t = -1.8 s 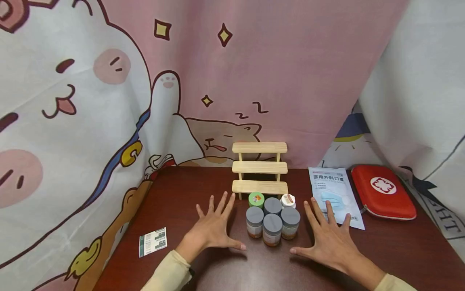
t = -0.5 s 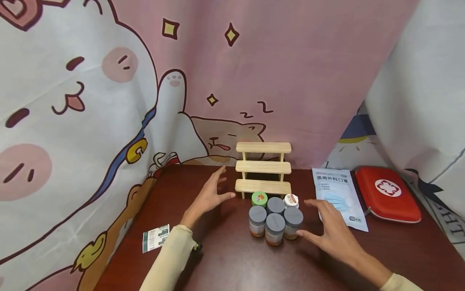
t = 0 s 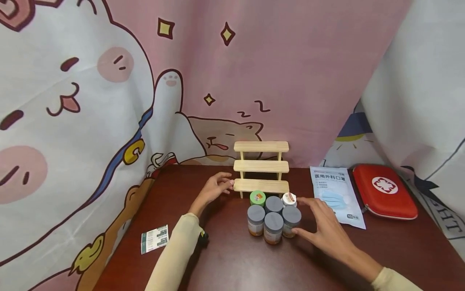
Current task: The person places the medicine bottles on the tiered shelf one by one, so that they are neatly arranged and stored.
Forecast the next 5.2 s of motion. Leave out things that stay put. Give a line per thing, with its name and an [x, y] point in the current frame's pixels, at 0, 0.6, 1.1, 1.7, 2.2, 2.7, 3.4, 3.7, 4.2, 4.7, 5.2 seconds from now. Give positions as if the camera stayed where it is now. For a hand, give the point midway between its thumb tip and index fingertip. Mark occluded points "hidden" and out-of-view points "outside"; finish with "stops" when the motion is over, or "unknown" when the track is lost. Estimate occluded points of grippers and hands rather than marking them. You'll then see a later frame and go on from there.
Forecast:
gray-capped medicine bottle: [291, 221] [290, 221] [291, 221] [294, 223] [297, 215] [297, 202] [279, 169] [276, 150] [259, 135] [249, 134] [246, 135]
left hand: [237, 178] [240, 188] stops
right hand: [301, 216] [296, 218] [297, 217] [300, 218] [302, 209] [304, 195] [285, 162] [282, 142] [267, 128] [257, 127] [253, 126]

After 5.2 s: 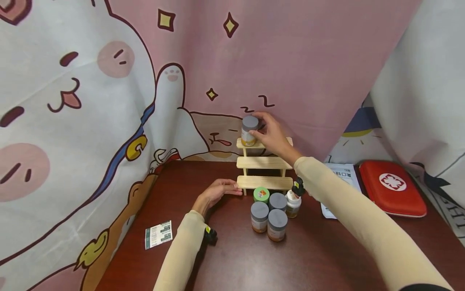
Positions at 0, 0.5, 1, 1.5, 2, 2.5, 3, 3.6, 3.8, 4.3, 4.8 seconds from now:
right hand: [257, 122] [255, 121] [254, 121] [258, 122] [271, 139] [286, 170] [296, 189] [299, 195] stops

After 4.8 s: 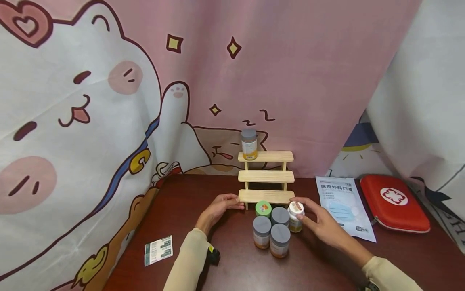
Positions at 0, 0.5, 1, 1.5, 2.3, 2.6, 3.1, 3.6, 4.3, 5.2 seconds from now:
white medicine bottle: [296, 217] [296, 203] [291, 181] [279, 159] [269, 146] [268, 144] [266, 142] stops
right hand: [298, 208] [299, 194] [297, 173] [287, 153] [276, 140] [275, 137] [272, 133] [271, 133] [277, 141] [284, 182]

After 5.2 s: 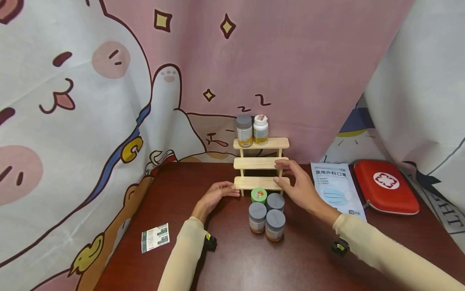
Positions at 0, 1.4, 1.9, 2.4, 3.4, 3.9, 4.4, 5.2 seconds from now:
gray-capped medicine bottle: [275, 203] [275, 203] [276, 203] [280, 200] [285, 163] [286, 139] [281, 131] [280, 130]
right hand: [280, 170] [281, 201] [281, 202] [286, 194] [293, 153] [296, 130] [291, 122] [289, 121]

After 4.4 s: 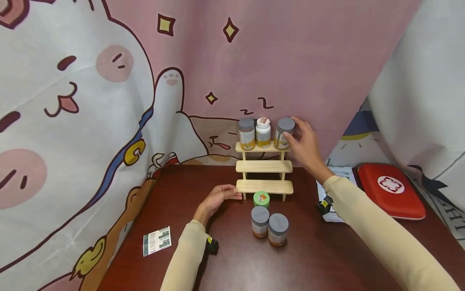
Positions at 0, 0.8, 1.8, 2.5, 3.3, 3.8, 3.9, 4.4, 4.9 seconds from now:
right hand: [294, 125] [292, 123] [298, 142] [292, 175] [285, 216] [282, 223] stops

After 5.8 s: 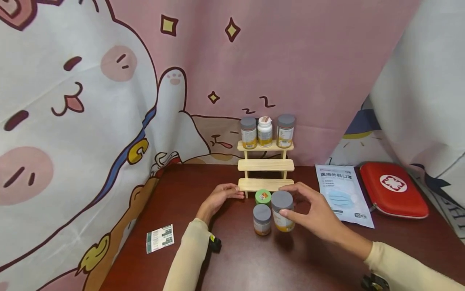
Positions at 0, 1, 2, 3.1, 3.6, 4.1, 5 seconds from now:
gray-capped medicine bottle: [283, 211] [258, 161] [251, 154] stops
right hand: [285, 202] [264, 152] [256, 147] [256, 148] [267, 162] [271, 187] [274, 215]

